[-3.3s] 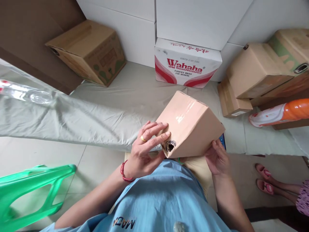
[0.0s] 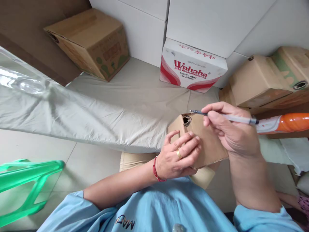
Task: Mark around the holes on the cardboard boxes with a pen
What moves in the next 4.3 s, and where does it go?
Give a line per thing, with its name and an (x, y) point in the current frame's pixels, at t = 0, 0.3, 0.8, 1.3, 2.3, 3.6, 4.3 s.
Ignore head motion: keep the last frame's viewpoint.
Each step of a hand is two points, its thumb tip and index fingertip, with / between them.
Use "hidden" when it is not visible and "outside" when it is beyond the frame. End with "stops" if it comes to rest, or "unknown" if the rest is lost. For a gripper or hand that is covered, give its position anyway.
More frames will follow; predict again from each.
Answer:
black and grey pen: (225, 117) (220, 108) (215, 112) (216, 109) (216, 109) (214, 117) (216, 119)
left hand: (199, 166)/(200, 148) (196, 169)/(197, 153) (195, 170)/(196, 154) (199, 171)/(195, 155) (198, 171)/(196, 156) (193, 172)/(198, 153) (193, 173)/(199, 154)
right hand: (208, 111)/(204, 112) (203, 110)/(203, 113) (199, 114)/(199, 120) (200, 111)/(200, 117) (199, 110)/(199, 115) (196, 117)/(193, 120) (195, 118)/(193, 121)

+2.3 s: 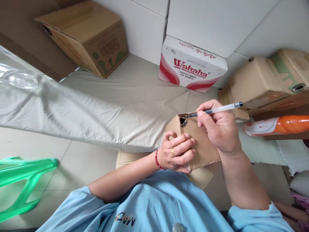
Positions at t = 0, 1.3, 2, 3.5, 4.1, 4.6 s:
black and grey pen: (215, 110) (213, 118) (215, 120) hidden hidden hidden
right hand: (198, 111)/(197, 115) (194, 117)/(192, 120) (194, 119)/(192, 121) (206, 134)/(204, 132) (209, 148)/(221, 145) (213, 148)/(220, 147)

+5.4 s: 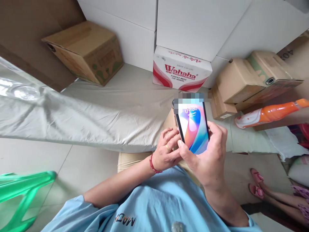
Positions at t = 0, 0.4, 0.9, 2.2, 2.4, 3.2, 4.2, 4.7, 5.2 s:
plain cardboard box with a round corner hole: (172, 122) (193, 131) (194, 124) (141, 138) (73, 107) (56, 82) (58, 83) stops
flatter cardboard box with a torn corner: (238, 81) (238, 81) (238, 81) (238, 81) (238, 81) (238, 81) (229, 99) (163, 127) (165, 127)
black smartphone: (193, 126) (234, 124) (223, 135) (217, 137) stops
left hand: (184, 152)/(187, 149) (185, 156)/(188, 148) (172, 133)/(171, 128) (124, 149)/(122, 122) (80, 127)/(34, 108) (98, 123)/(75, 116) (99, 122)/(88, 116) (111, 120)/(114, 117) (134, 119)/(137, 126)
right hand: (180, 139)/(203, 122) (223, 131)/(240, 126) (217, 135)/(223, 140) (171, 123)/(169, 117) (175, 122)/(173, 115) (240, 95)/(279, 85) (233, 113)/(255, 112) (188, 122)/(186, 120) (187, 123)/(184, 119)

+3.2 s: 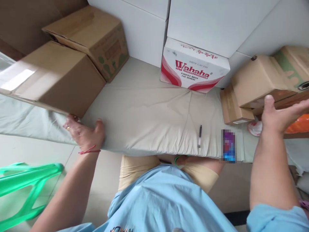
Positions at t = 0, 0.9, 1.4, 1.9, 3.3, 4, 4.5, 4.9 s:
flatter cardboard box with a torn corner: (261, 80) (250, 105) (170, 132) (175, 136) (181, 135) (193, 138) (191, 140) (173, 138)
left hand: (102, 123)/(78, 114) (103, 122)/(91, 115) (115, 124)/(119, 118) (139, 124)/(143, 130) unknown
right hand: (260, 99)/outside (255, 122)/(284, 124) (201, 130)/(196, 126) (202, 135)/(196, 127) (216, 133)/(205, 130) (223, 144)/(216, 135) (212, 151)/(215, 140) (205, 160)/(209, 145)

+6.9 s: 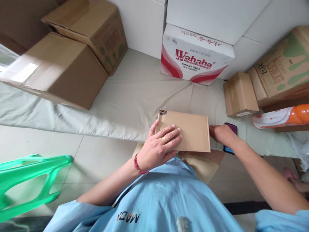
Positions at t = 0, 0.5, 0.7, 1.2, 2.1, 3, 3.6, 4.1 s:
black and grey pen: hidden (255, 104) (193, 108) (172, 108) (170, 102) (171, 100) (172, 100) (221, 107)
left hand: (178, 151)/(185, 139) (178, 151)/(185, 139) (179, 150)/(184, 137) (156, 140)/(165, 127) (154, 139)/(163, 127) (154, 139)/(163, 127) (154, 139)/(163, 127) (159, 152)/(162, 129)
right hand: (210, 131)/(209, 133) (236, 98)/(231, 97) (173, 107)/(175, 109) (164, 111)/(164, 109) (167, 109)/(167, 113) (170, 108)/(170, 112) (171, 108)/(171, 112) (217, 105)/(216, 102)

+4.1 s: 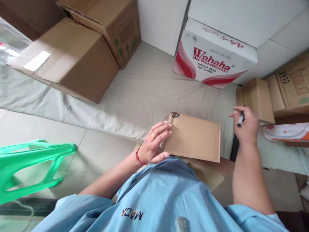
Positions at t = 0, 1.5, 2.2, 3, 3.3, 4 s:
flatter cardboard box with a torn corner: (193, 137) (203, 136) (201, 135) (198, 134) (202, 133) (199, 133)
black and grey pen: (241, 117) (231, 131) hidden hidden hidden hidden
black smartphone: (234, 148) (238, 147) (201, 137) (228, 135) (245, 147) (242, 146)
left hand: (170, 158)/(174, 134) (189, 154)/(196, 145) (183, 153)/(175, 126) (185, 154)/(175, 126) (185, 155)/(176, 126) (166, 127)/(172, 122)
right hand: (232, 113)/(230, 109) (229, 149)/(241, 152) (190, 150)/(209, 135) (211, 142)/(233, 136) (235, 147)/(245, 151) (222, 136)/(217, 128)

